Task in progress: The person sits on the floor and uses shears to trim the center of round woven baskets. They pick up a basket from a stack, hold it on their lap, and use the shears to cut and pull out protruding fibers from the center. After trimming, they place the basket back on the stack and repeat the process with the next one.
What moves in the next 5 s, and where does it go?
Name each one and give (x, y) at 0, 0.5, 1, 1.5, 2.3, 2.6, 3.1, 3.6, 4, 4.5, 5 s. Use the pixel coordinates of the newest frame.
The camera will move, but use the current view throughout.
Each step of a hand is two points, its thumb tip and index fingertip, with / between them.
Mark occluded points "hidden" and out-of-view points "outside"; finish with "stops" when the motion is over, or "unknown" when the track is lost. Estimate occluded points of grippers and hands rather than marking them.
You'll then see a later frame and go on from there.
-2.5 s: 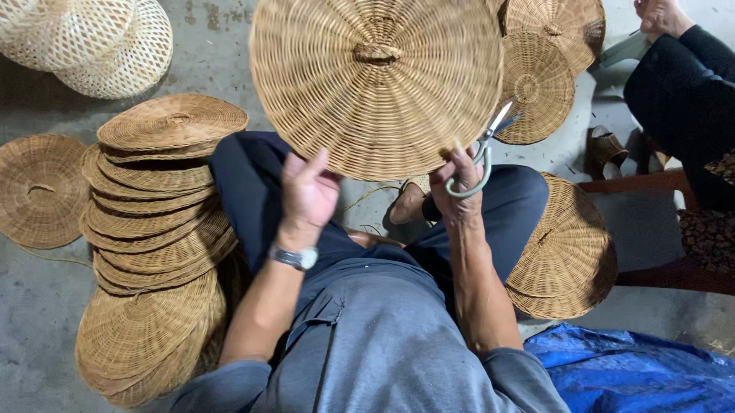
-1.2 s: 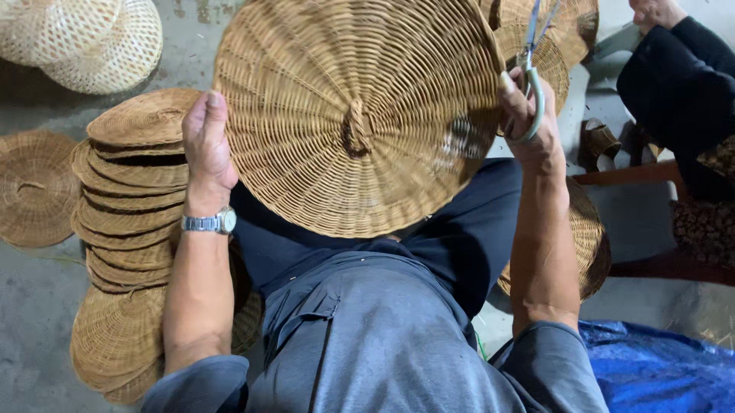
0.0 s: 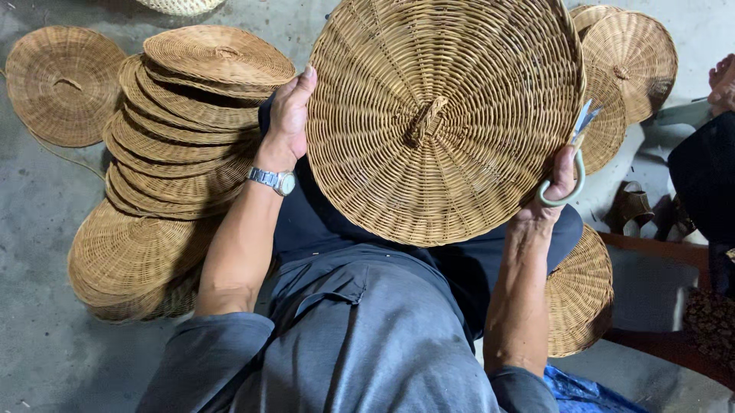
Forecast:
shears with pale green handles: (573, 147) (570, 153) (569, 169) (564, 171) (629, 170) (449, 133) (444, 125) (450, 119) (452, 118) (450, 117) (517, 126)
round woven wicker lid: (442, 112) (441, 113) (433, 111) (421, 116) (446, 101) (498, 87) (493, 84) (486, 81) (491, 85) (499, 91) (426, 31)
left hand: (307, 68)/(324, 68) (314, 65)/(322, 66) (402, 9)/outside (381, 8)/outside (364, 17)/(362, 45) (402, 63)/(408, 77) (406, 82)/(416, 92) (404, 80)/(412, 94) (407, 82)/(413, 98) (407, 80)/(418, 94) (315, 44)/(327, 55)
right hand: (570, 150)/(560, 136) (566, 154)/(558, 145) (556, 170)/(546, 151) (543, 177)/(540, 158) (575, 154)/(606, 145) (439, 159)/(468, 141) (436, 146)/(458, 146) (444, 138)/(460, 147) (452, 139)/(471, 140) (452, 136)/(469, 140) (498, 140)/(511, 140)

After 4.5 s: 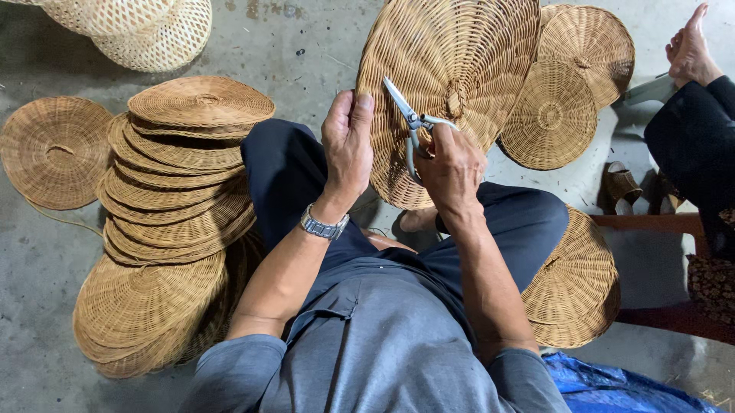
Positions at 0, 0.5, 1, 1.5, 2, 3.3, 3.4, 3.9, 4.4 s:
shears with pale green handles: (413, 123) (478, 120) (506, 180) (486, 179) (492, 125) (444, 151) (445, 151) (516, 119) (533, 139)
round woven wicker lid: (450, 92) (368, 51) (196, 94) (186, 117) (207, 109) stops
round woven wicker lid: hidden (378, 109) (378, 109) (378, 109) (378, 109) (417, 117) (418, 106) (408, 27) (426, 94)
left hand: (363, 96)/(376, 108) (273, 79)/(287, 86) (154, 109)/(156, 112) (178, 142)/(174, 143) (313, 115)/(307, 103) (382, 147)/(382, 149) (379, 136)/(380, 138) (329, 84)/(334, 77) (355, 156)/(371, 137)
right hand: (419, 140)/(435, 141) (463, 136)/(476, 134) (482, 183)/(495, 185) (464, 185)/(479, 190) (475, 139)/(482, 143) (431, 163)/(455, 164) (433, 162)/(458, 165) (490, 119)/(506, 133) (546, 140)/(503, 125)

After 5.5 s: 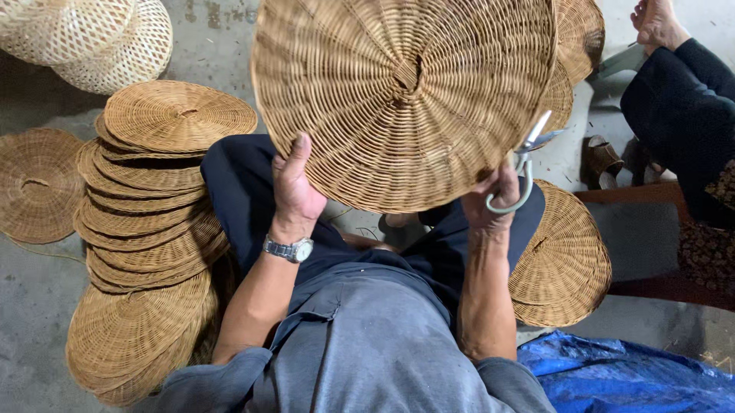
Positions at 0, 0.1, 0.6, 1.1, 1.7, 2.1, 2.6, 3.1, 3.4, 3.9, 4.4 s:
shears with pale green handles: (523, 155) (533, 154) (520, 142) (479, 144) (469, 140) (466, 143) (465, 143) (465, 142) (481, 139) (515, 124) (545, 129)
round woven wicker lid: (405, 78) (398, 72) (387, 89) (342, 120) (327, 122) (324, 124) (320, 123) (321, 123) (343, 121) (362, 125) (342, 116)
left hand: (299, 137)/(307, 118) (290, 136)/(297, 117) (276, 140)/(262, 115) (365, 156)/(325, 100) (336, 141)/(317, 118) (324, 132)/(315, 120) (322, 133)/(313, 120) (333, 140)/(307, 117) (323, 139)/(286, 110) (234, 122)/(244, 123) (229, 116)/(236, 119)
right hand: (504, 168)/(496, 145) (513, 157)/(511, 144) (492, 153)/(485, 141) (446, 158)/(443, 132) (432, 158)/(433, 131) (428, 159)/(433, 135) (427, 159)/(432, 134) (429, 156)/(435, 131) (447, 154)/(451, 125) (493, 144)/(481, 130) (516, 141)/(529, 123)

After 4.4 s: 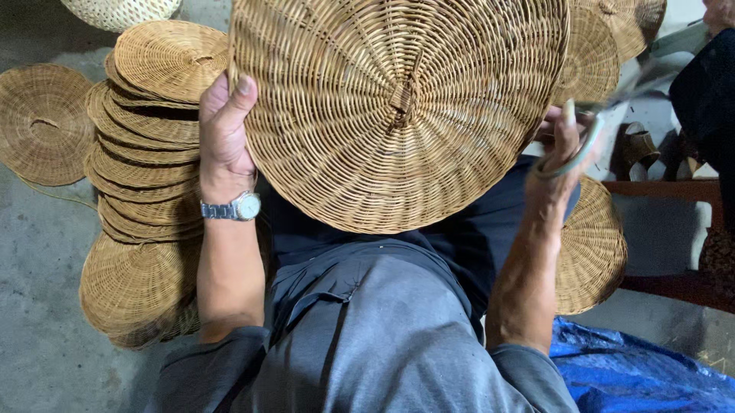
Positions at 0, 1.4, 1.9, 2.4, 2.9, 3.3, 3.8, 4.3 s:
shears with pale green handles: (597, 115) (481, 136) (481, 146) (481, 144) (480, 144) (494, 130) (536, 150) (455, 171)
round woven wicker lid: (402, 95) (410, 116) (410, 126) (412, 124) (413, 122) (412, 120) (396, 90) (399, 67)
left hand: (246, 77)/(254, 80) (263, 92)/(281, 74) (265, 89)/(281, 73) (267, 94)/(287, 69) (269, 92)/(289, 68) (268, 88)/(285, 69) (249, 77)/(262, 61) (257, 44)/(267, 29)
right hand: (561, 125)/(579, 106) (494, 145)/(508, 135) (496, 148)/(514, 147) (494, 159)/(512, 151) (494, 162)/(510, 151) (506, 145)/(526, 145) (509, 160)/(535, 154) (455, 199)/(455, 199)

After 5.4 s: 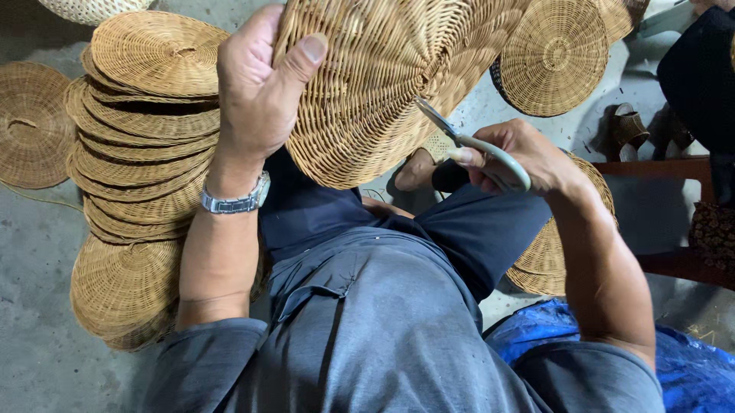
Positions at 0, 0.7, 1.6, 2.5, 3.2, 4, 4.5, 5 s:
shears with pale green handles: (462, 140) (451, 138) (602, 116) (562, 105) (565, 98) (554, 104) (520, 116) (529, 131)
round woven wicker lid: (408, 63) (414, 64) (428, 25) (414, 40) (415, 97) (409, 96) (380, 84) (221, 75)
left hand: (317, 46)/(327, 25) (335, 29)/(346, 7) (272, 24)/(284, 10) (305, 118)/(319, 93) (263, 75)/(281, 75) (265, 62)/(283, 67) (242, 73)/(258, 62) unknown
right hand: (459, 157)/(465, 169) (446, 166)/(465, 172) (538, 129)/(554, 121) (547, 114)/(534, 113) (553, 108)/(548, 89) (542, 114)/(535, 100) (512, 113)/(501, 112) (531, 115)/(510, 131)

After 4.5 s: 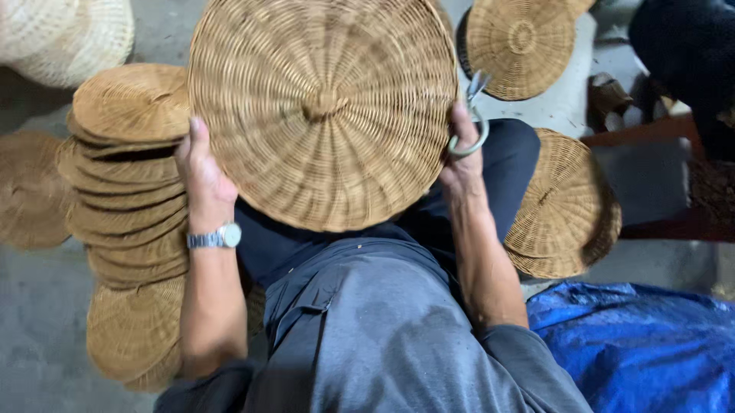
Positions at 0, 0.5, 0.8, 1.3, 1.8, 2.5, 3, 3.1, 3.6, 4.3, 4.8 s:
shears with pale green handles: (470, 109) (488, 121) (470, 118) (470, 132) (453, 56) (432, 31) (432, 30) (428, 32) (448, 31) (477, 83) (477, 102)
round woven wicker lid: (324, 101) (178, 116) (113, 123) (143, 94) (160, 85) stops
round woven wicker lid: hidden (357, 33) (357, 33) (357, 33) (357, 33) (357, 33) (345, 12) (340, 1) outside (274, 26) (303, 58)
right hand: (462, 108)/(452, 108) (487, 104)/(470, 123) (467, 112)/(452, 128) (458, 127)/(452, 140) (432, 74)/(440, 86) (413, 46)/(421, 52) (411, 46)/(418, 52) (409, 49)/(418, 54) (420, 39)/(437, 49) (452, 95)/(445, 81) (454, 101)/(450, 92)

